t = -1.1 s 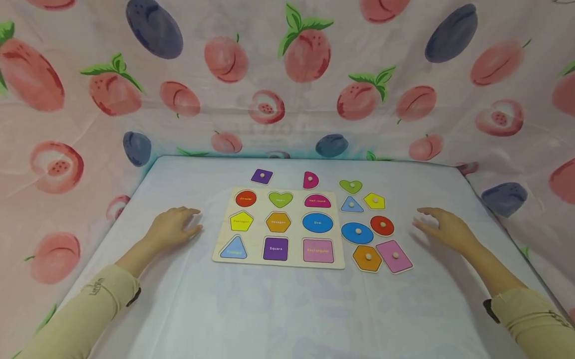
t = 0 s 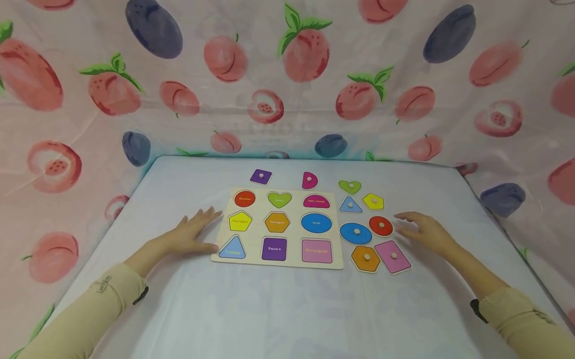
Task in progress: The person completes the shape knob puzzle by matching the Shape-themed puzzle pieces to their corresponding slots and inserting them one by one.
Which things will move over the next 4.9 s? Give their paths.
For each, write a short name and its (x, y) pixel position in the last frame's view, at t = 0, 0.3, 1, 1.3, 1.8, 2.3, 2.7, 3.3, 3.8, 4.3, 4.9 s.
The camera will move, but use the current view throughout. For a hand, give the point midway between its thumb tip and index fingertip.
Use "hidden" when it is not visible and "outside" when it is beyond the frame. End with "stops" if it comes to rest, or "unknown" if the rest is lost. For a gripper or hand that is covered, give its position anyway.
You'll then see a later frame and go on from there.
red circle puzzle piece: (380, 226) (380, 226) (380, 226) (380, 226) (381, 226) (381, 226) (381, 226) (381, 225) (374, 221) (354, 214) (316, 206)
right hand: (396, 224) (387, 226) (382, 227) (381, 226) (381, 225) (381, 223) (381, 224) (382, 223) (375, 219) (354, 211) (316, 205)

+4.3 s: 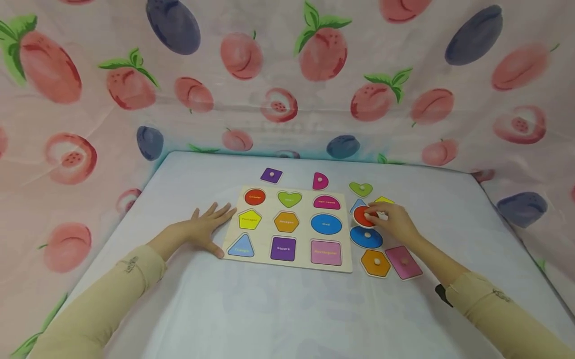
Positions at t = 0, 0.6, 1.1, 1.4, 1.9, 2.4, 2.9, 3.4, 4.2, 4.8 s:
red circle puzzle piece: (366, 216) (327, 207) (302, 202) (288, 202) (264, 198) (250, 196) (248, 198) (249, 198) (253, 197) (255, 195)
right hand: (366, 213) (327, 206) (303, 201) (289, 201) (264, 197) (252, 193) (249, 197) (250, 197) (255, 195) (262, 194)

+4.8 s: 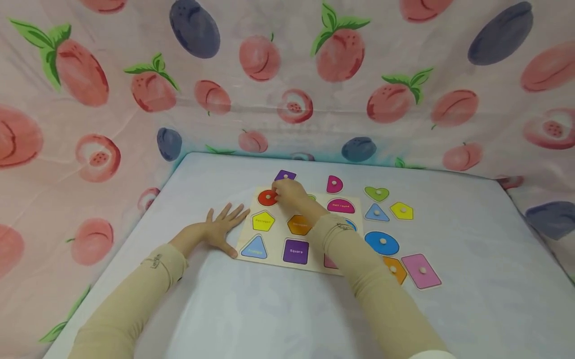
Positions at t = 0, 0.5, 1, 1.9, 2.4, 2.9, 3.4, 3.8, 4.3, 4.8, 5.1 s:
right hand: (276, 196) (282, 194) (293, 197) (328, 199) (348, 198) (367, 193) (378, 187) (377, 183) (380, 189) stops

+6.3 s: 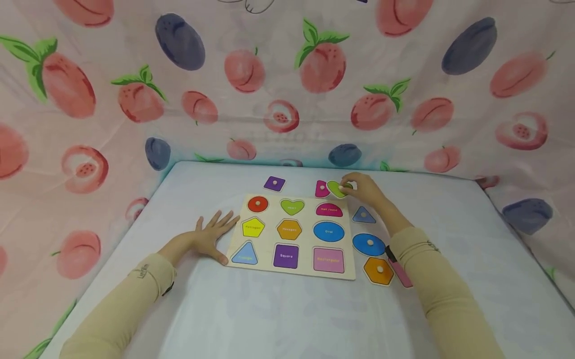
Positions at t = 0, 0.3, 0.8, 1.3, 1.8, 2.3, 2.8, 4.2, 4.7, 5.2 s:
green heart puzzle piece: (338, 188) (328, 192) (311, 201) (299, 204) (292, 204) stops
right hand: (342, 188) (332, 193) (315, 199) (303, 203) (296, 203) (294, 203) (293, 205) (295, 208) (305, 196) (324, 186)

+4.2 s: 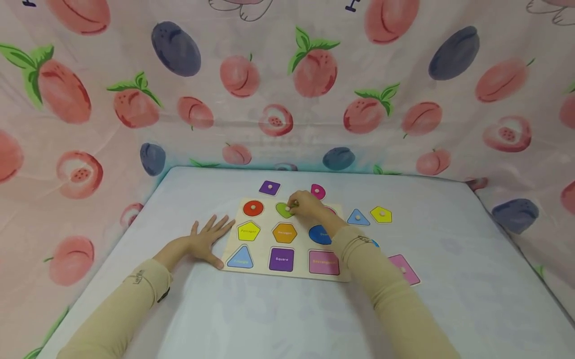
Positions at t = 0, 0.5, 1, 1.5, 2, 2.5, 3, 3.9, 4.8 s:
right hand: (290, 210) (300, 199) (319, 188) stops

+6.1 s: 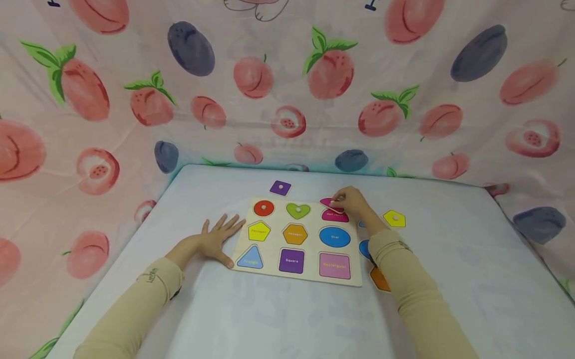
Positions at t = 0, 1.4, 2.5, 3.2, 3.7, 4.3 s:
right hand: (334, 203) (334, 210) (335, 214) (334, 213) (341, 212) (351, 216)

